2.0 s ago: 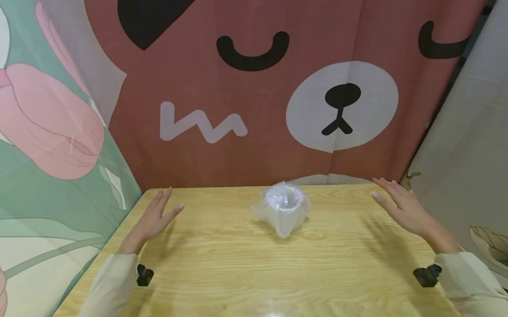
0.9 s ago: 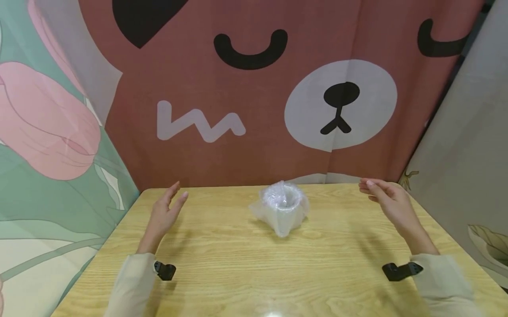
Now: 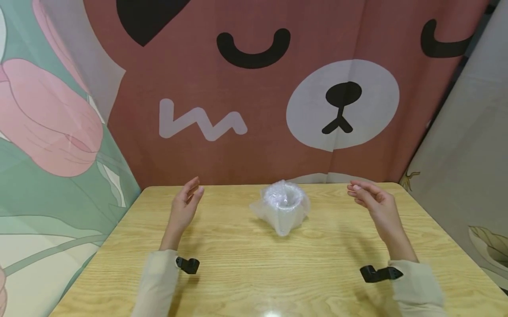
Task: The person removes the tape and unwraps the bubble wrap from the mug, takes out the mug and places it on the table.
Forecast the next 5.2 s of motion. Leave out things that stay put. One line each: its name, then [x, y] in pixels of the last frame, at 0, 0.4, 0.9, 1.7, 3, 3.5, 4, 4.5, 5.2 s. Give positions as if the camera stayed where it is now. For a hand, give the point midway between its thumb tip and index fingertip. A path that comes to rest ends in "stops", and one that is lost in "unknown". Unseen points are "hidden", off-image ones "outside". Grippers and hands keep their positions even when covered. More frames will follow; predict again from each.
left hand: [202, 183] [211, 183] [222, 185] [245, 191] [270, 200] [275, 200] [279, 201] stops
right hand: [355, 185] [349, 187] [335, 190] [320, 198] [306, 205] stops

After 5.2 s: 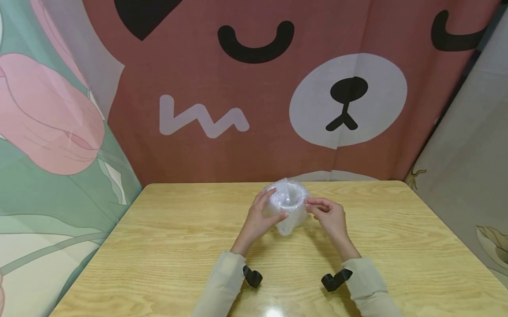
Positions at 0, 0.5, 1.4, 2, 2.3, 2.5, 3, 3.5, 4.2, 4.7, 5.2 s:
right hand: [309, 204] [309, 204] [314, 203] [316, 203] [317, 203] [316, 202] [315, 201] [317, 200] [313, 197] stops

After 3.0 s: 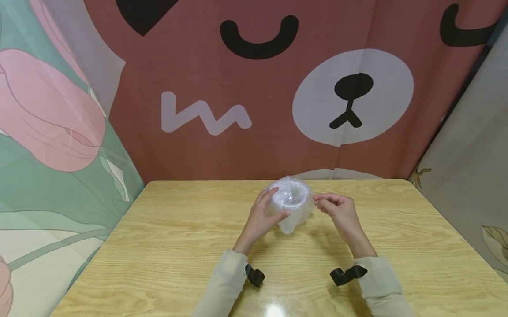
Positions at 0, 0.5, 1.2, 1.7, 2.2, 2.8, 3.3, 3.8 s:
right hand: [318, 200] [320, 199] [315, 196] [317, 192] [315, 194] [317, 191] stops

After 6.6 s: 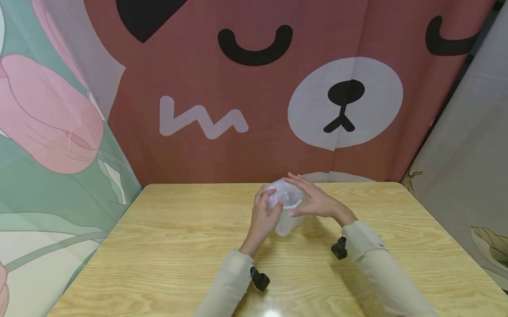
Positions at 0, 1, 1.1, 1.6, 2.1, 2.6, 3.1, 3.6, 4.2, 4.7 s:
clear bubble wrap sheet: [287, 210] [284, 210] [284, 210] [283, 211] [281, 211] [277, 211] [274, 213] [271, 214] [268, 216] [266, 217]
left hand: [281, 197] [280, 198] [279, 198] [277, 198] [272, 198] [264, 199] [255, 200] [249, 207] [243, 214] [237, 219]

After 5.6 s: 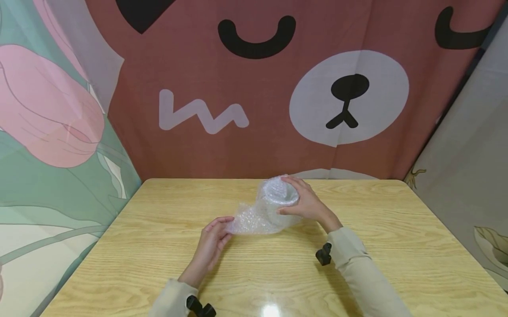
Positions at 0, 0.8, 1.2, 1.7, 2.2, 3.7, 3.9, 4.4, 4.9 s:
left hand: [232, 223] [230, 227] [228, 232] [228, 231] [226, 222] [254, 183] [256, 180] stops

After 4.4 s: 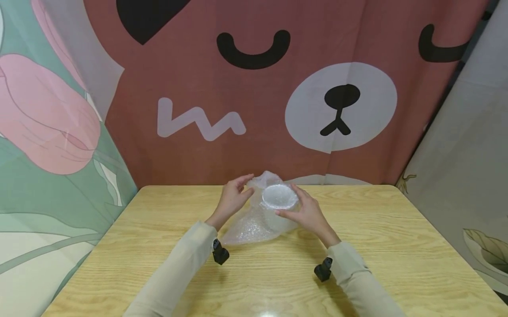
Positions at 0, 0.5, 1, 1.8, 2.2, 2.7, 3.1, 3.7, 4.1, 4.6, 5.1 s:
left hand: [256, 182] [257, 183] [255, 183] [250, 181] [241, 177] [233, 182] [235, 182] [234, 186] [234, 189] stops

